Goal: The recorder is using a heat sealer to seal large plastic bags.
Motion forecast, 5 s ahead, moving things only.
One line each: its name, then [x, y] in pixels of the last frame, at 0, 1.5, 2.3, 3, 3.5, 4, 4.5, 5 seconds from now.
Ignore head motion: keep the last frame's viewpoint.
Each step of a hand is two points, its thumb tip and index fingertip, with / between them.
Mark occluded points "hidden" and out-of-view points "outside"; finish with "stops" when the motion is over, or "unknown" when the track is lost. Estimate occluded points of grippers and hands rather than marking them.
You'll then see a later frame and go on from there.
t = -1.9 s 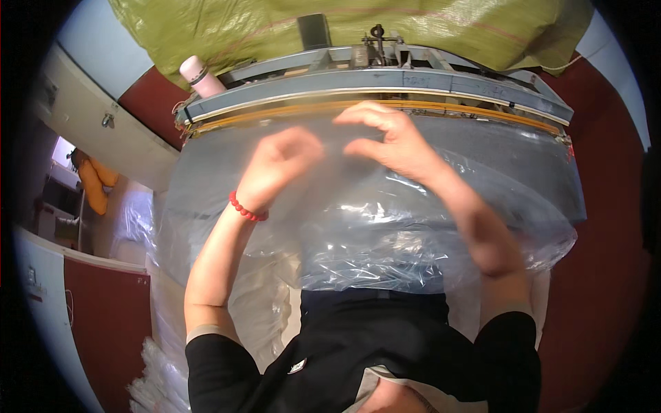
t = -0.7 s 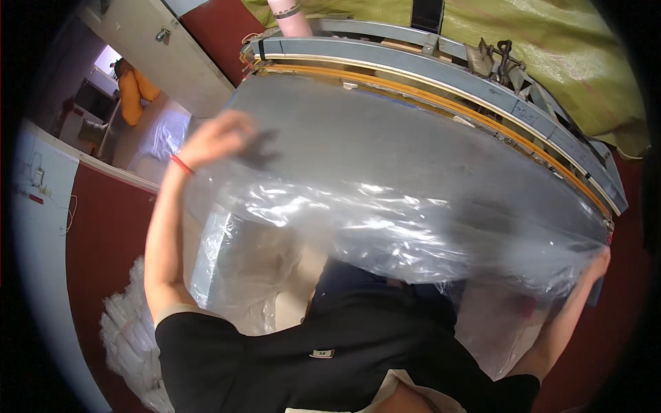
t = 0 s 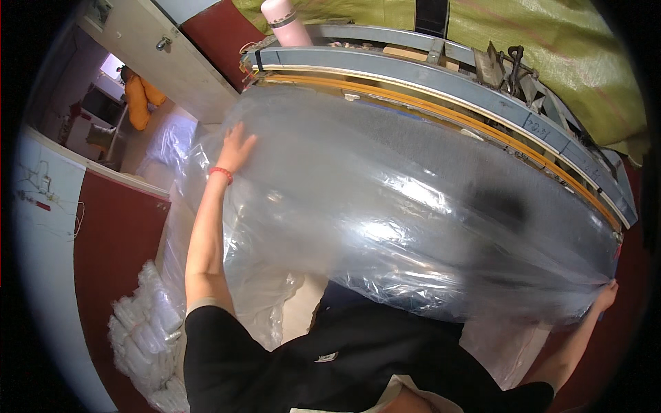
large clear plastic bag: [377, 222] [502, 267] [408, 215] [408, 232] [415, 242] [472, 223] [479, 219] [436, 213]
left hand: [255, 134]/[246, 119] [499, 359]/[510, 357] [321, 165]/[322, 139] [360, 139]/[350, 137] [361, 136]/[356, 127] [315, 82]/[318, 86] [306, 79]/[305, 82] [308, 89]/[304, 87]

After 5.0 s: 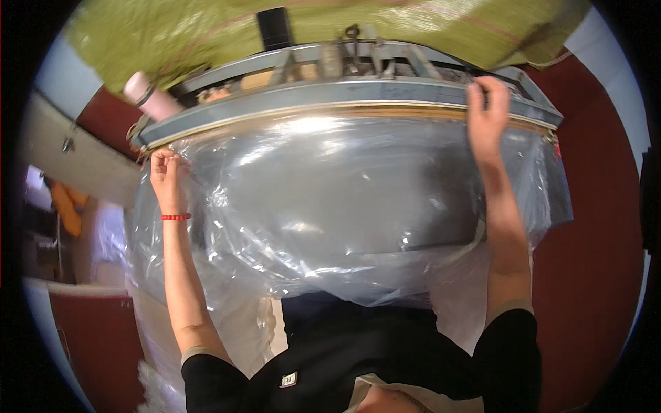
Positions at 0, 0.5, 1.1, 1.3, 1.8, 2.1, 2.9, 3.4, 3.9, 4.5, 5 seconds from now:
large clear plastic bag: [341, 212] [320, 239] [349, 237] [336, 252] [348, 243] [359, 234] [359, 207] [358, 204] [367, 221] [357, 272] [319, 256]
left hand: [177, 155]/[174, 154] [218, 230]/[205, 204] [212, 196]/[209, 183] [224, 240]/[221, 231] [233, 206]/[230, 205] [242, 154]/[242, 150] [189, 139]/[190, 143] [185, 142]/[183, 140] [209, 152]/[219, 156] [324, 192]/[309, 196] [162, 262]/[164, 259]
right hand: [481, 89]/[486, 84] [492, 161]/[494, 164] [551, 185]/[554, 190] [552, 185]/[554, 189] [552, 185]/[554, 191] [555, 190]/[555, 195] [527, 130]/[526, 133] [529, 127]/[529, 126] [553, 179]/[553, 179] [341, 173]/[342, 143] [525, 140]/[521, 141]

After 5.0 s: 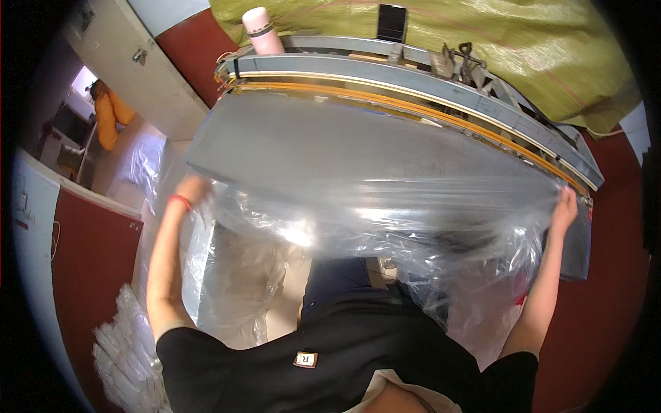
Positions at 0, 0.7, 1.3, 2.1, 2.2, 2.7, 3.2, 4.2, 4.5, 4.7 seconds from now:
large clear plastic bag: [377, 227] [354, 195] [326, 193] [223, 243] [220, 266] [269, 250] [234, 180] [456, 233] [476, 232] [487, 236]
left hand: [205, 191]/[208, 190] [241, 112]/[224, 105] [210, 197]/[210, 193] [155, 217]/[153, 214] [203, 221]/[199, 219] [263, 280]/[268, 250] [59, 298]/[50, 291] [489, 176]/[491, 141] [515, 182]/[512, 180] [519, 193]/[515, 191]
right hand: [565, 188]/[562, 188] [588, 231]/[590, 235] [599, 201]/[602, 204] [338, 162]/[323, 136] [262, 247]/[241, 194] [435, 133]/[394, 142] outside [513, 240]/[521, 222] [530, 236]/[546, 216] [534, 198]/[538, 188]

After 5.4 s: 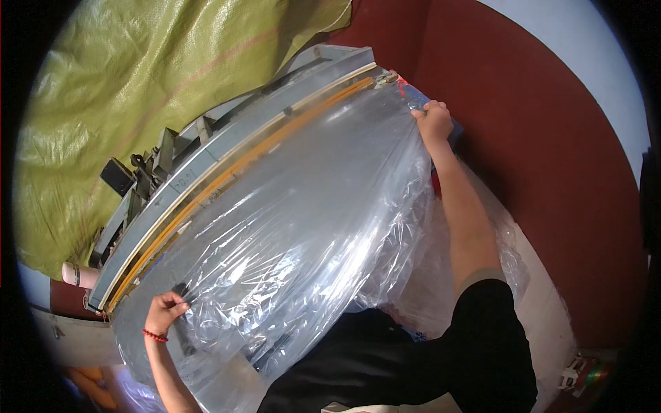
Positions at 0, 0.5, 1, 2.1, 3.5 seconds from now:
large clear plastic bag: [310, 248] [255, 293] [246, 295] [244, 270] [245, 316]
left hand: [186, 308]/[182, 308] [152, 289]/[151, 290] [154, 276]/[151, 276] [117, 295]/[122, 296] [158, 321]/[142, 310]
right hand: [418, 110]/[426, 111] [440, 98]/[440, 96] [469, 97]/[465, 95] [357, 89]/[361, 86] [401, 119]/[410, 120]

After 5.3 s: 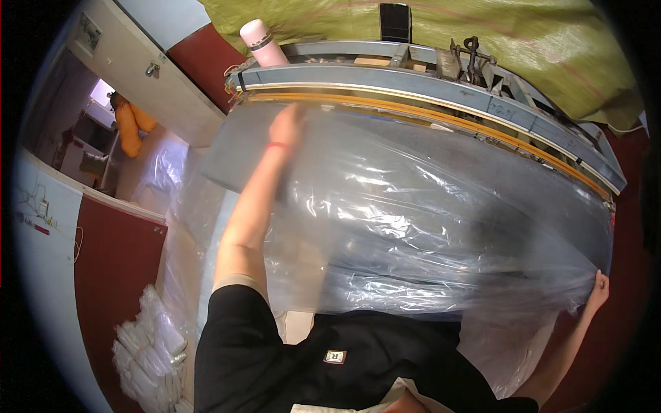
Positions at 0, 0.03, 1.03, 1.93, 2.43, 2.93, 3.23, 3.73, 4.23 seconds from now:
large clear plastic bag: [398, 227] [399, 227] [411, 220] [399, 229] [397, 229] [399, 225] [401, 230] [407, 234] [411, 228]
left hand: [305, 117]/[301, 113] [306, 118]/[303, 112] [281, 103]/[283, 107] [295, 151]/[295, 149] [300, 138]/[299, 138] [307, 123]/[305, 122] [312, 158]/[314, 155] [318, 141]/[319, 138] [326, 126]/[319, 122]
right hand: [600, 272]/[598, 277] [601, 271]/[599, 276] [609, 229]/[604, 236] [606, 253]/[602, 258] [604, 252]/[601, 259] [603, 251]/[600, 257] [605, 264]/[603, 270] [606, 270]/[604, 276] [606, 271]/[604, 276]

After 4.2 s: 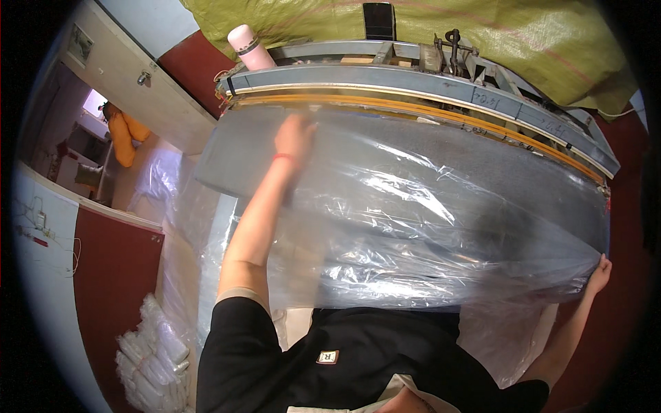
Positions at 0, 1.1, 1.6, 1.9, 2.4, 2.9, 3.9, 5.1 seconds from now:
large clear plastic bag: [403, 222] [437, 194] [420, 208] [438, 227] [394, 234] [345, 257] [345, 275] [334, 203]
left hand: [313, 125]/[306, 122] [249, 100]/[252, 105] [248, 114]/[246, 114] [296, 234]/[292, 222] [216, 191]/[222, 189] [398, 270]/[390, 200] [377, 192]/[365, 181] [159, 82]/[152, 93]
right hand: [604, 255]/[603, 260] [593, 173]/[595, 177] [616, 226]/[621, 229] [594, 277]/[592, 273] [560, 146]/[550, 128] [438, 192]/[424, 148] [386, 209]/[384, 203] [615, 254]/[615, 256]

